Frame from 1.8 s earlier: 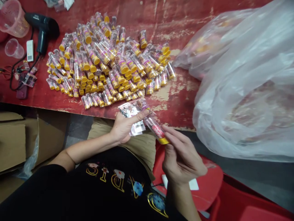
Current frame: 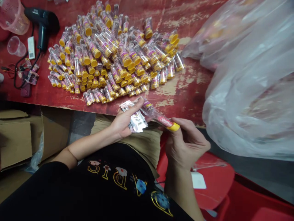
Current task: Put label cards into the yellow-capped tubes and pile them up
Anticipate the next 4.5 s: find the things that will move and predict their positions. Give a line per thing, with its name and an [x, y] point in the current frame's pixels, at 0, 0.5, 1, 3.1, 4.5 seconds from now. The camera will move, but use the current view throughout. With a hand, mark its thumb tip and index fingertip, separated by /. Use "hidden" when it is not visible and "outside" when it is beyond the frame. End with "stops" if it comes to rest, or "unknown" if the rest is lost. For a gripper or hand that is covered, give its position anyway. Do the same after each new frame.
stack of printed label cards: [136, 118] [137, 118] [134, 120] [152, 116] [138, 116]
clear tube with yellow cap: [162, 119] [156, 116] [151, 116] hidden hidden
clear tube with yellow cap: hidden hidden hidden outside [168, 117]
left hand: [144, 101]/[145, 101] [160, 107]/[149, 106] [159, 122]/[147, 104] [183, 98]/[155, 106] [158, 94]/[149, 105]
right hand: [170, 125]/[172, 120] [161, 133]/[169, 125] [155, 125]/[158, 121] outside [162, 121]/[172, 110]

